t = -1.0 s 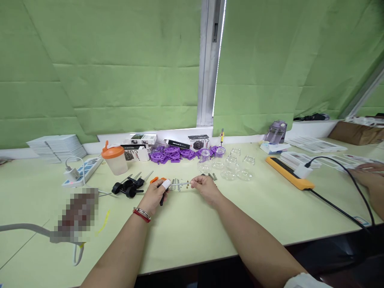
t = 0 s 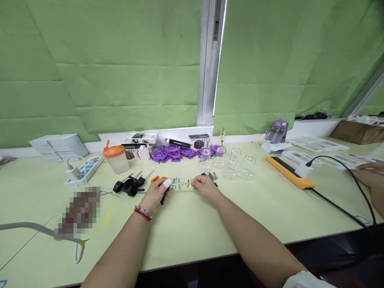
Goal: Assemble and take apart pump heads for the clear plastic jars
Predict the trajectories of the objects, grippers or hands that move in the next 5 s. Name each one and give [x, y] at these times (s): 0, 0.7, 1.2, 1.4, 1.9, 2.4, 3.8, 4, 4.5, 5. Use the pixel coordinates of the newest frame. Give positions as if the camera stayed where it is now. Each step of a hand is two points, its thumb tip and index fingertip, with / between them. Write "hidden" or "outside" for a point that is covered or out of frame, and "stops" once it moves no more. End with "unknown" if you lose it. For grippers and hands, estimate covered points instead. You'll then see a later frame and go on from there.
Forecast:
right hand: [191, 179]/[193, 187] [191, 178]/[194, 189] [189, 182]/[190, 181] [190, 183]/[190, 182] [190, 179]/[193, 188] [192, 178]/[189, 178] [192, 182]/[192, 184] stops

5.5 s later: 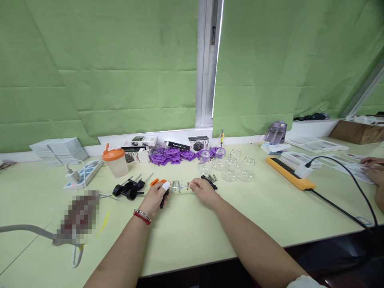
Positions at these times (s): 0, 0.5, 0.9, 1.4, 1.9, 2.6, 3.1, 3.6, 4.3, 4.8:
black pump head with metal stem: [166, 190] [166, 191] [166, 191] [165, 191] [165, 191] [166, 191] [166, 184] [169, 170] stops
left hand: [171, 182]/[171, 189] [171, 181]/[170, 189] [170, 182]/[171, 189] [170, 182]/[170, 190] [170, 182]/[171, 190] [170, 182]/[171, 189] [169, 177]/[169, 182] [171, 167]/[167, 166] [157, 174]/[154, 171] [142, 185]/[145, 184]
right hand: [190, 183]/[191, 191] [190, 186]/[189, 185] [190, 185]/[190, 189] [190, 186]/[191, 190] [190, 186]/[191, 191] [190, 186]/[191, 191] [196, 175]/[194, 174] [196, 174]/[193, 176] [195, 178]/[193, 182] [188, 188]/[188, 195]

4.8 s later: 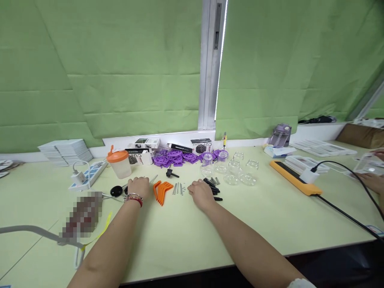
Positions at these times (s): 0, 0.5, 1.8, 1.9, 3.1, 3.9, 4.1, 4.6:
black pump head with metal stem: [144, 185] [152, 175] [165, 210] stops
left hand: [145, 187]/[148, 185] [153, 173]/[155, 169] [173, 202]/[169, 207] stops
right hand: [191, 190]/[191, 198] [194, 187]/[191, 190] [192, 201]/[194, 202] [192, 200]/[194, 202] [193, 198]/[195, 201] [193, 196]/[195, 205] stops

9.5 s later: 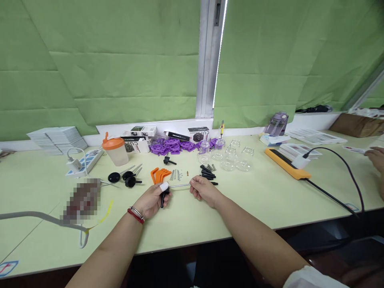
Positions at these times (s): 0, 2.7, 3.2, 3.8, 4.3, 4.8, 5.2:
black pump head with metal stem: [164, 190] [158, 160] stops
black pump head with metal stem: [131, 182] [131, 182] [131, 182] [131, 182] [132, 181] [131, 179] [157, 189]
left hand: [170, 183]/[169, 190] [160, 157]/[157, 156] [157, 157]/[153, 156] [139, 180]/[131, 178] [137, 184]/[133, 185] [138, 180]/[134, 182] [164, 191]/[165, 185]
right hand: [190, 181]/[192, 186] [190, 178]/[189, 184] [190, 178]/[189, 184] [191, 181]/[191, 185] [191, 175]/[188, 176] [190, 178]/[187, 181] [191, 183]/[191, 181]

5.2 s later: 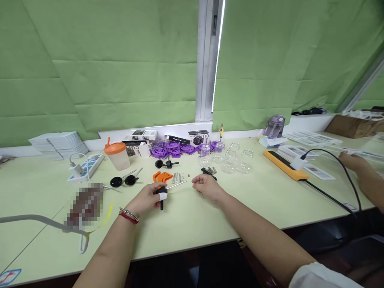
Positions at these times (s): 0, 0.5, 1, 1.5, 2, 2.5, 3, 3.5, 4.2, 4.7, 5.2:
black pump head with metal stem: [161, 192] [168, 198] [169, 198] [169, 198] [170, 193] stops
left hand: [167, 195]/[168, 188] [173, 201]/[174, 200] [174, 201]/[174, 202] [174, 201]/[176, 198] [177, 197]/[176, 192] [175, 187]/[176, 192] stops
right hand: [193, 186]/[193, 184] [195, 190]/[197, 189] stops

